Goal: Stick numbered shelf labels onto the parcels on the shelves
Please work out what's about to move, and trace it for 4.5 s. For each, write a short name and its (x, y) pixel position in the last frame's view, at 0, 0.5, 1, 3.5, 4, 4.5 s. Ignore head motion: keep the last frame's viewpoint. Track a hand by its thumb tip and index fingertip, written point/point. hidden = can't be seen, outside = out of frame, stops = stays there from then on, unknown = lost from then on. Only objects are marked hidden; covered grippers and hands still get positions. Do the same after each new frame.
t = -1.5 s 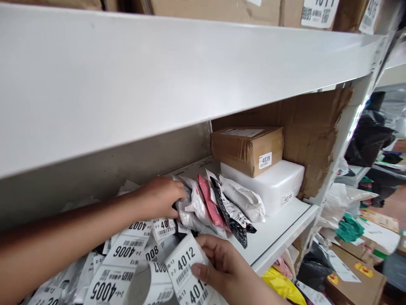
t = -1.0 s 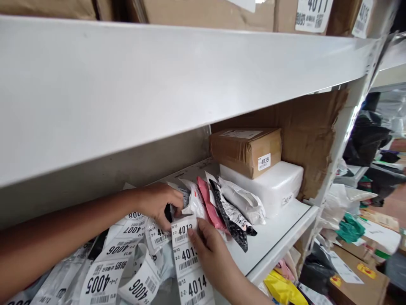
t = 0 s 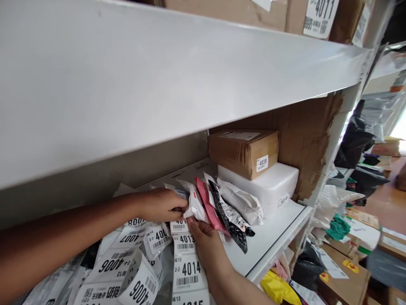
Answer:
strip of numbered labels: (188, 268) (194, 265) (205, 263) (338, 286) (311, 287) (260, 288)
left hand: (182, 217)/(175, 219) (181, 214)/(180, 215) (186, 216)/(181, 214) outside unknown
right hand: (187, 216)/(183, 224) (188, 237)/(188, 261) (200, 236)/(201, 236) unknown

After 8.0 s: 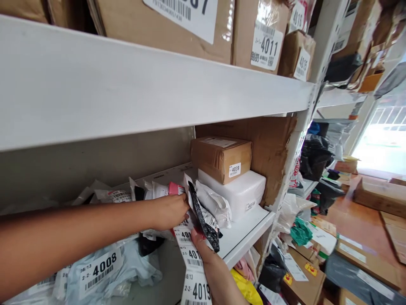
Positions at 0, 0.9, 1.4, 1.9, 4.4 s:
strip of numbered labels: (193, 267) (166, 269) (179, 255) (178, 255) (229, 269)
pink mailer bag: (176, 191) (182, 229) hidden hidden hidden
black bubble mailer: (203, 216) (203, 216) (203, 216) (203, 216) (207, 226)
left hand: (186, 218)/(184, 218) (178, 211)/(182, 223) (187, 201)/(185, 206) (181, 225)/(177, 215) (196, 224)/(208, 227)
right hand: (191, 231)/(182, 244) (172, 258)/(167, 249) (189, 221)/(183, 221) (190, 218)/(183, 230) (231, 263)/(216, 254)

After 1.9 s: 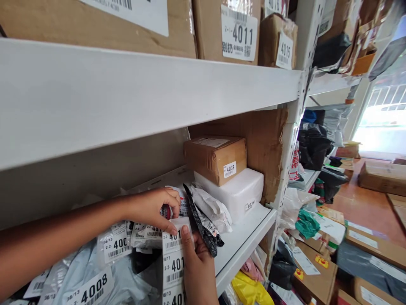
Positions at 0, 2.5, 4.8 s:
strip of numbered labels: (174, 267) (229, 278) (234, 246)
black bubble mailer: (203, 222) (203, 233) (194, 221)
left hand: (176, 234)/(172, 224) (191, 232)/(204, 234) (213, 222)/(219, 234)
right hand: (186, 225)/(180, 238) (230, 272)/(216, 261) (242, 236)/(225, 240)

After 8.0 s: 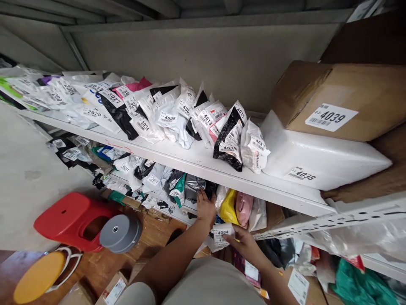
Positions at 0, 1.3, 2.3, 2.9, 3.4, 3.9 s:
strip of numbered labels: (222, 236) (202, 218) (197, 201) (194, 203) (195, 203) (201, 202)
left hand: (210, 201)/(213, 192) (198, 188)/(198, 189) (208, 185)/(215, 178) (219, 169)/(218, 166) unknown
right hand: (223, 234)/(221, 233) (202, 219)/(199, 218) (196, 200)/(195, 200) (195, 207)/(194, 205) (195, 206)/(194, 204) (203, 202)/(199, 200)

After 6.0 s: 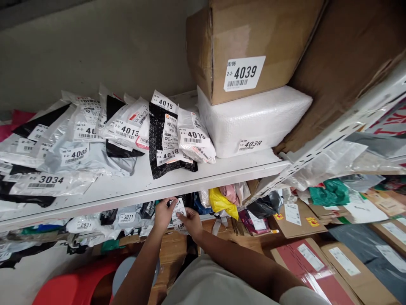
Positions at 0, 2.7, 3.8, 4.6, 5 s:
strip of numbered labels: (179, 212) (186, 216) (202, 234) (199, 220) (207, 221)
right hand: (177, 211)/(180, 215) (188, 199)/(186, 197) (200, 227)/(204, 231) (198, 207)/(198, 214) (208, 207)/(207, 211)

